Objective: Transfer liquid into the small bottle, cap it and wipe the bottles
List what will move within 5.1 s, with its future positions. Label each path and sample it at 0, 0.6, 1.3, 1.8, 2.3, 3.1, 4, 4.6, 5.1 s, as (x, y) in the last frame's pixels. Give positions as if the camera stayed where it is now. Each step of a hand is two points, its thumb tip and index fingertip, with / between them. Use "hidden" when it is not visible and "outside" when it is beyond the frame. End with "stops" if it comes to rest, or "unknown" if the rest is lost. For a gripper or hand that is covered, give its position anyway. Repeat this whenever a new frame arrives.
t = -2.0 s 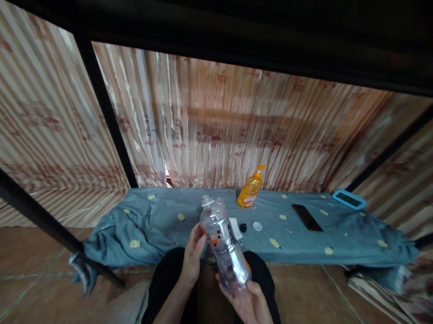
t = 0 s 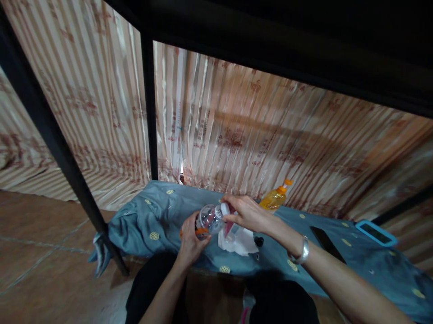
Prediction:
large clear bottle with orange label: (203, 224) (201, 224) (203, 215) (194, 198) (194, 201) (197, 201) stops
white bottle cap: (225, 210) (219, 210) (216, 200) (198, 177) (197, 181) (201, 180) stops
small clear bottle with pink label: (229, 227) (229, 227) (229, 227) (229, 227) (229, 227) (232, 220) (237, 224) stops
black bottle cap: (258, 240) (258, 240) (258, 240) (258, 240) (258, 240) (264, 237) (247, 208) stops
left hand: (207, 233)/(199, 214) (206, 232)/(198, 214) (206, 225)/(193, 208) (202, 202)/(192, 192) (201, 207)/(186, 194) (243, 229)/(233, 208) (242, 232)/(241, 212) stops
right hand: (223, 219)/(221, 206) (213, 212)/(225, 213) (212, 202)/(218, 199) (265, 231)/(263, 225) (265, 241)/(267, 235) (260, 234)/(259, 231) (243, 213)/(249, 210) (250, 211)/(245, 212) (246, 213)/(247, 211)

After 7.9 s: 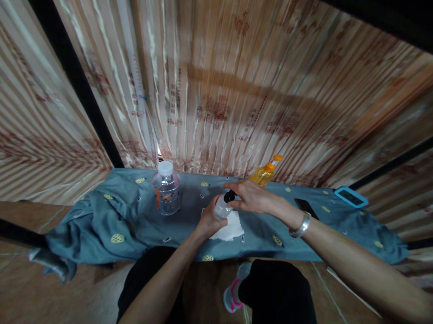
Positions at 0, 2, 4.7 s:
white paper tissue: (229, 227) (232, 201) (237, 207)
right hand: (226, 203)/(226, 194) (221, 205)/(228, 193) (232, 216)/(236, 203)

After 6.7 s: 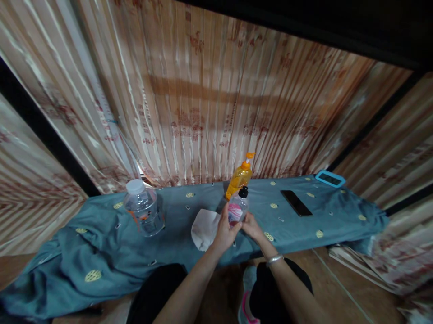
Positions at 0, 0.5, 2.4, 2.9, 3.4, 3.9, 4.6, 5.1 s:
large clear bottle with orange label: (145, 212) (145, 212) (156, 209) (165, 213) (168, 215) (165, 218) (165, 221) (136, 216)
white bottle cap: (135, 186) (135, 186) (155, 185) (164, 192) (166, 195) (167, 197) (160, 198) (122, 197)
black bottle cap: (244, 192) hidden (247, 184) stops
white paper tissue: (205, 229) (205, 229) (192, 215) (176, 234) (179, 225) (173, 207) (173, 220) (216, 204)
left hand: (239, 225)/(230, 203) (240, 228)/(234, 207) (167, 214)/(149, 201) (173, 223)/(159, 211) (172, 230)/(155, 211) (176, 229)/(163, 211) (175, 232)/(165, 215) (150, 221)/(132, 216)

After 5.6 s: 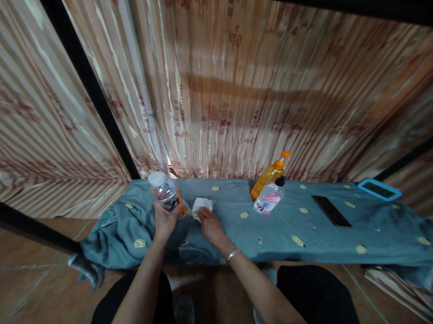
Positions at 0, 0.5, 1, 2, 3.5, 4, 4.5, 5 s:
white bottle cap: (157, 179) (169, 176) (170, 172) stops
white paper tissue: (202, 208) (263, 229) (193, 249) (222, 225) stops
black smartphone: (332, 211) (332, 211) (332, 211) (332, 211) hidden (253, 224) (228, 195) (229, 192)
left hand: (180, 203)/(165, 199) (186, 203)/(171, 197) (186, 201)/(171, 194) (187, 204)/(170, 192) (208, 228)/(204, 228) (241, 220)/(241, 211) (212, 187)/(220, 194) (212, 190)/(219, 196)
right hand: (202, 220)/(193, 214) (256, 238)/(248, 228) (195, 234)/(186, 238) (219, 232)/(219, 217) unknown

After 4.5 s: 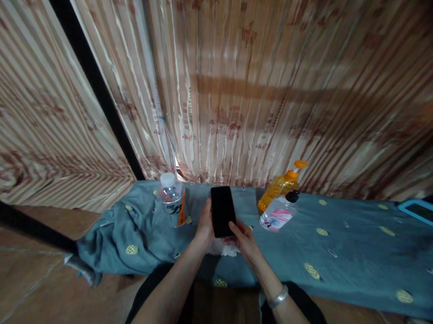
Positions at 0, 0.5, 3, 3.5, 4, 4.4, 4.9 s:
black smartphone: (223, 212) (225, 205) (229, 213) (230, 215) (234, 218) (242, 222) (244, 223)
left hand: (210, 197)/(220, 205) (210, 201)/(218, 206) (214, 203)/(224, 209) (215, 203)/(225, 209) (219, 207)/(228, 212) (226, 214)/(233, 219) (228, 215)/(236, 220)
right hand: (227, 222)/(225, 220) (223, 230)/(222, 230) (232, 230)/(226, 222) (234, 228)/(230, 226) (240, 221)/(235, 223) (244, 218)/(240, 216) (245, 215)/(243, 220)

